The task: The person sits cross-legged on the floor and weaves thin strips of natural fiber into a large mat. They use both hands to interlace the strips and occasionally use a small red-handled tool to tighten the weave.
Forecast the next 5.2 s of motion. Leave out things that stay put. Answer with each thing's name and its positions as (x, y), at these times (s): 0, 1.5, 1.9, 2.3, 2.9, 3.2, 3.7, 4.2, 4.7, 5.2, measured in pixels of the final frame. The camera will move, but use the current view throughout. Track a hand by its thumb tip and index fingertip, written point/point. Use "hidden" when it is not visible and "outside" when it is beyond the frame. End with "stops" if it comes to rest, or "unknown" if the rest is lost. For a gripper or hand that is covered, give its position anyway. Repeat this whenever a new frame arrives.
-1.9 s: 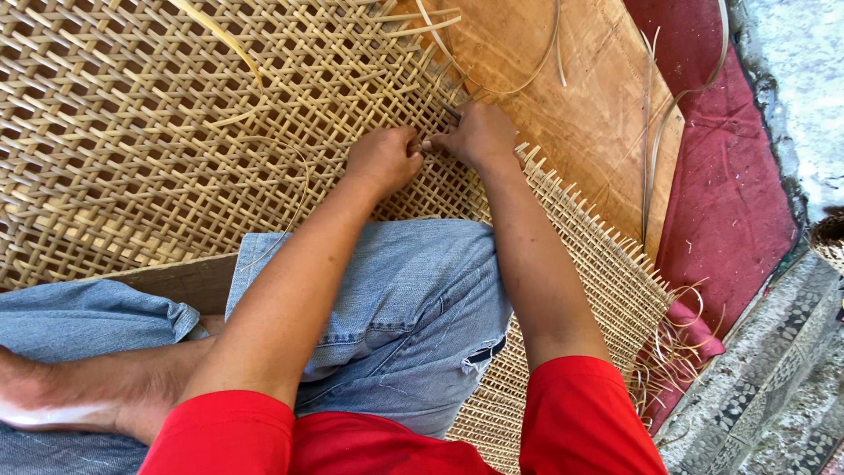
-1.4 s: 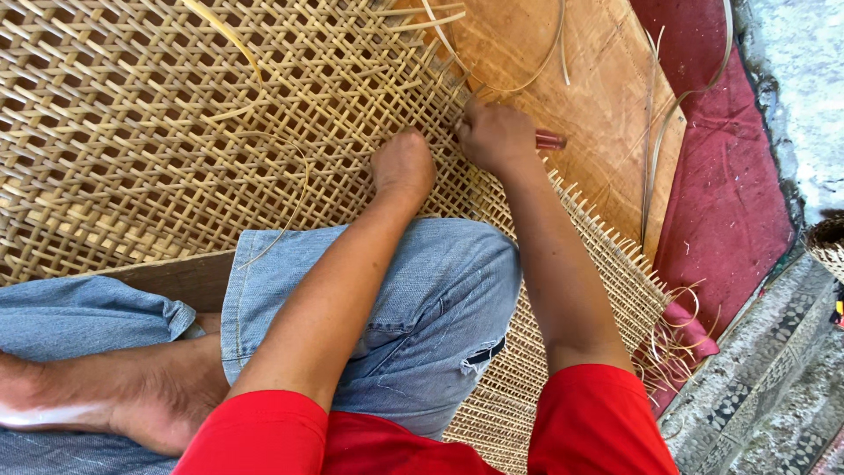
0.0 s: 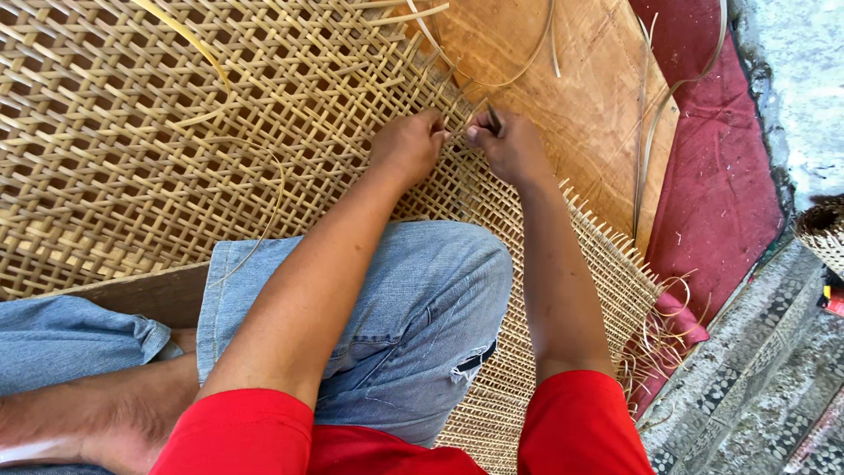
red-handled weaving tool: (493, 121) (555, 119) (553, 118) (559, 135) (553, 148) (547, 165) (539, 162) (499, 143) (454, 124) (281, 178)
short thin fiber strip: (460, 129) (453, 111) (450, 109) (456, 110) (470, 115) (472, 113) (474, 104) (454, 101) hidden hidden
left hand: (440, 136)/(440, 134) (428, 139)/(426, 132) (424, 145)/(428, 130) (434, 129)/(431, 131) (438, 135)/(434, 132) (439, 131)/(430, 106) (434, 132)/(431, 122) (425, 155)/(428, 116) (403, 197)/(402, 176) (203, 210)/(209, 155)
right hand: (470, 132)/(469, 133) (464, 117)/(478, 117) (461, 123)/(470, 126) (467, 125)/(482, 136) (467, 125)/(481, 137) (466, 132)/(477, 135) (466, 125)/(480, 131) (448, 125)/(456, 128) (434, 128)/(449, 126) (281, 198)/(276, 196)

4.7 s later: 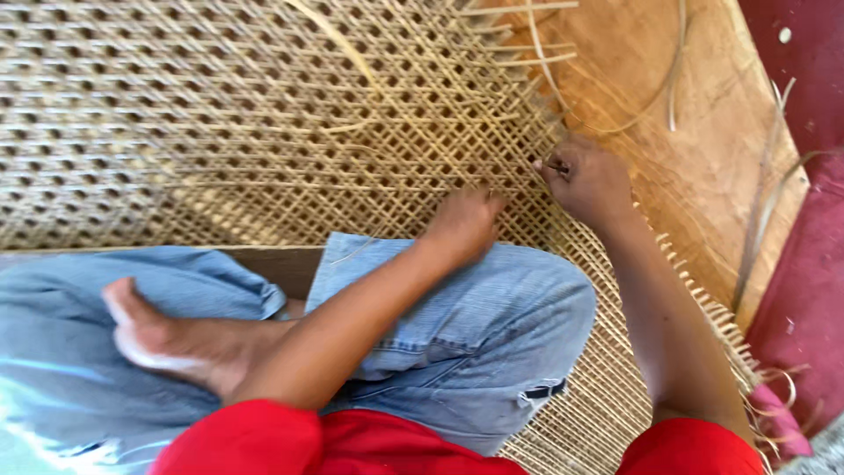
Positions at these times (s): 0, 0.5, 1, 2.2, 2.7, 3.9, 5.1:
red-handled weaving tool: (559, 168) (404, 192) (385, 151) (357, 206) (465, 176) hidden (399, 139)
thin pale fiber strip: hidden (432, 254) (354, 173) (333, 171) (342, 171) (350, 144) (373, 154)
left hand: (495, 227)/(498, 207) (342, 208)/(358, 166) (341, 183)/(331, 180) (329, 187)/(335, 194) (324, 187)/(319, 193) (340, 165)/(340, 165) (364, 170)/(351, 178)
right hand: (539, 169)/(553, 169) (400, 209)/(395, 206) (368, 174)/(372, 177) (357, 219)/(340, 173) (386, 157)/(388, 154) (369, 165)/(376, 161) (386, 158)/(392, 157)

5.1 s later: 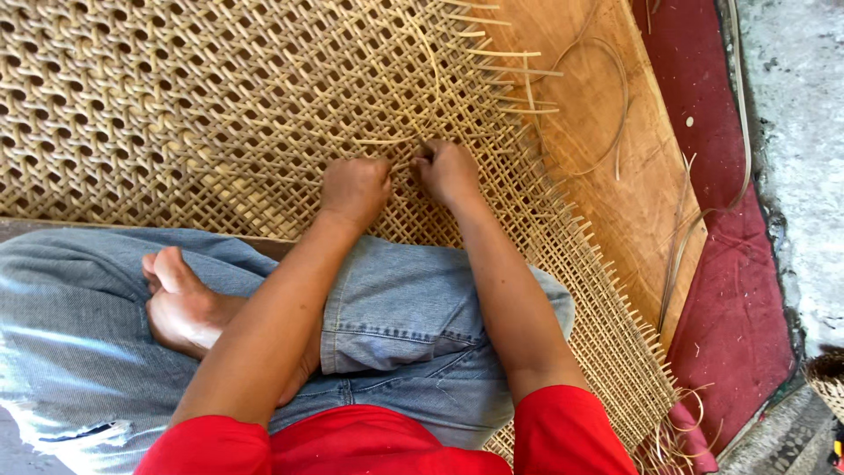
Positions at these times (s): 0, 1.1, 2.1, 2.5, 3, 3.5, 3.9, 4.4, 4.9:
red-handled weaving tool: (426, 153) (503, 185) (494, 198) (541, 148) (441, 156) (526, 196) (519, 175) (530, 204) (502, 160)
thin pale fiber strip: (402, 162) (396, 171) (428, 163) (497, 153) (426, 168) (434, 169) (428, 169) (456, 168) (473, 168)
left hand: (394, 175)/(379, 181) (382, 185)/(377, 185) (402, 161)/(399, 165) (443, 190)/(467, 156) (411, 183)/(406, 185) (408, 183)/(407, 187) (407, 186)/(407, 189) (429, 165)/(428, 169) (449, 178)/(450, 172)
right hand: (412, 168)/(417, 168) (427, 157)/(438, 161) (429, 169)/(441, 168) (528, 150)/(526, 156) (424, 173)/(435, 174) (448, 151)/(467, 164) (435, 165)/(452, 166) (462, 177)/(471, 182) (479, 170)/(483, 172)

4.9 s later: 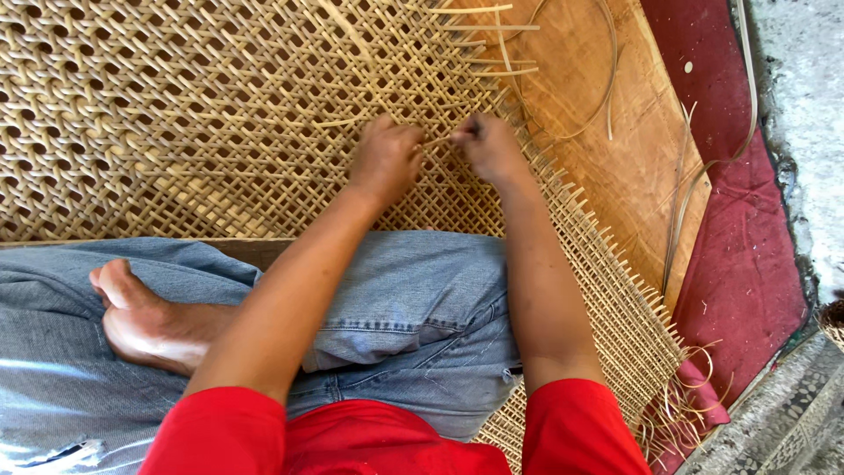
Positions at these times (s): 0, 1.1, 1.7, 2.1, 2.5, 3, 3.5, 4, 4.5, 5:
red-handled weaving tool: (475, 128) (516, 149) (512, 170) (549, 188) (479, 112) (420, 165) (388, 123) (423, 169) (422, 184) (444, 154)
thin pale fiber strip: (438, 140) (418, 145) (434, 137) (461, 139) (434, 141) stops
long curved fiber strip: (365, 53) (365, 53) (365, 53) (365, 53) (366, 58) (348, 126) (338, 128) (303, 133) (295, 145) (308, 129)
left hand: (419, 153)/(419, 146) (397, 163)/(400, 165) (418, 150)/(417, 148) (416, 146)/(415, 141) (337, 145)/(319, 123) (355, 140)/(352, 133) (338, 142)/(347, 132) (319, 149)/(311, 143) (312, 148)/(306, 152) (311, 158)/(309, 155)
right hand: (450, 142)/(456, 143) (431, 137)/(449, 127) (434, 144)/(441, 138) (528, 120)/(539, 129) (443, 98)/(448, 101) (386, 126)/(382, 137) (372, 133)/(371, 133) (347, 142)/(337, 125) (347, 179)/(322, 144) (352, 136)/(372, 134)

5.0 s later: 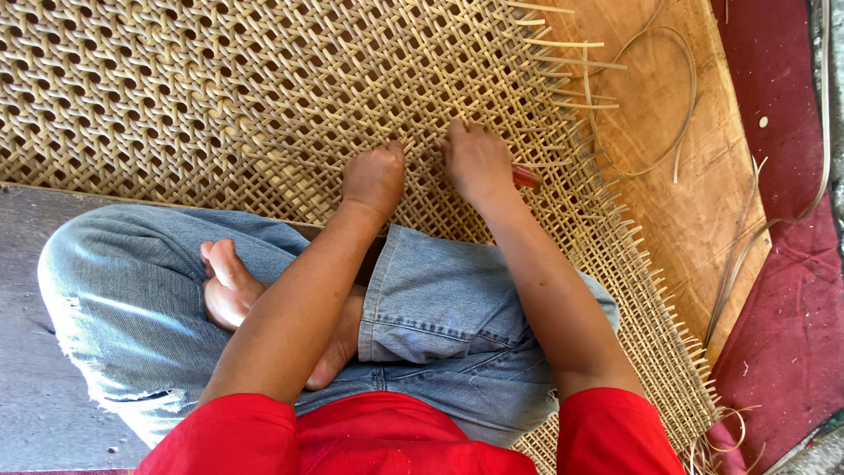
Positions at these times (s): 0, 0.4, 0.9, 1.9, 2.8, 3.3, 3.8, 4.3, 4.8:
red-handled weaving tool: (522, 175) (520, 144) (499, 143) (459, 139) (538, 157) (552, 145) (567, 132) (556, 162) (537, 181)
long curved fiber strip: (419, 137) (415, 138) (431, 138) (434, 146) (437, 137) (459, 140) (515, 133) (522, 113) (452, 152)
left hand: (394, 162)/(392, 159) (393, 161)/(393, 153) (415, 131)/(411, 139) (421, 164)/(417, 160) (414, 162)/(416, 161) (447, 140)/(442, 145) (491, 159)/(495, 136) (496, 137)/(500, 132) (440, 161)/(438, 161)
right hand: (439, 147)/(456, 148) (444, 135)/(438, 133) (440, 146)/(450, 147) (442, 152)/(454, 156) (455, 146)/(459, 145) (460, 145)/(471, 144) (542, 128)/(547, 128) (560, 97)/(553, 102) (461, 156)/(475, 155)

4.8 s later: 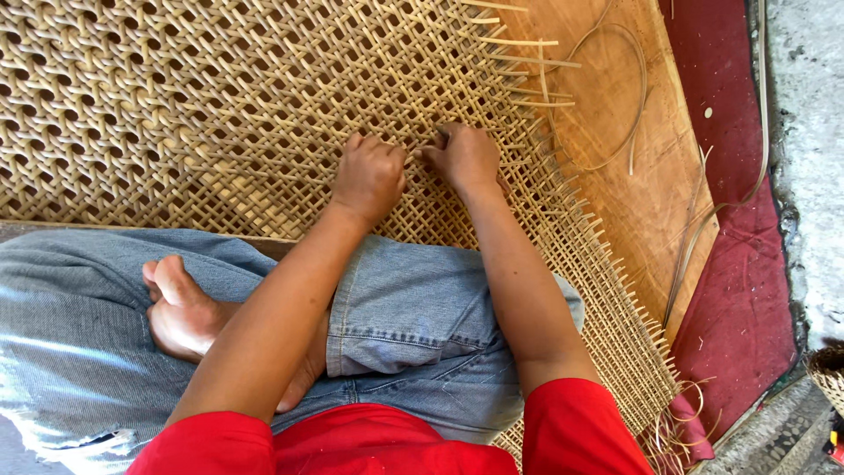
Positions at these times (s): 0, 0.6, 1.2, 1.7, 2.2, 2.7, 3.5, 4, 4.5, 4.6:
red-handled weaving tool: (501, 182) (523, 168) (523, 154) (523, 140) (527, 185) (555, 186) (559, 174) (483, 147) (511, 150) (516, 151)
long curved fiber strip: (414, 156) (418, 155) (442, 143) (480, 146) (438, 155) (445, 158) (463, 145) (456, 147) (502, 149) (484, 156)
left hand: (402, 166)/(400, 166) (398, 168)/(398, 170) (427, 139)/(425, 145) (454, 158)/(455, 148) (426, 168)/(422, 171) (427, 171)/(427, 175) (444, 158)/(446, 166) (442, 153)/(436, 157) (487, 158)/(479, 163) (474, 168)/(464, 171)
right hand: (423, 159)/(437, 158) (441, 146)/(453, 145) (449, 140)/(457, 142) (504, 139)/(500, 141) (446, 157)/(469, 157) (477, 128)/(489, 146) (481, 134)/(486, 145) (465, 149)/(471, 152) (521, 144)/(521, 145) (498, 154)/(499, 154)

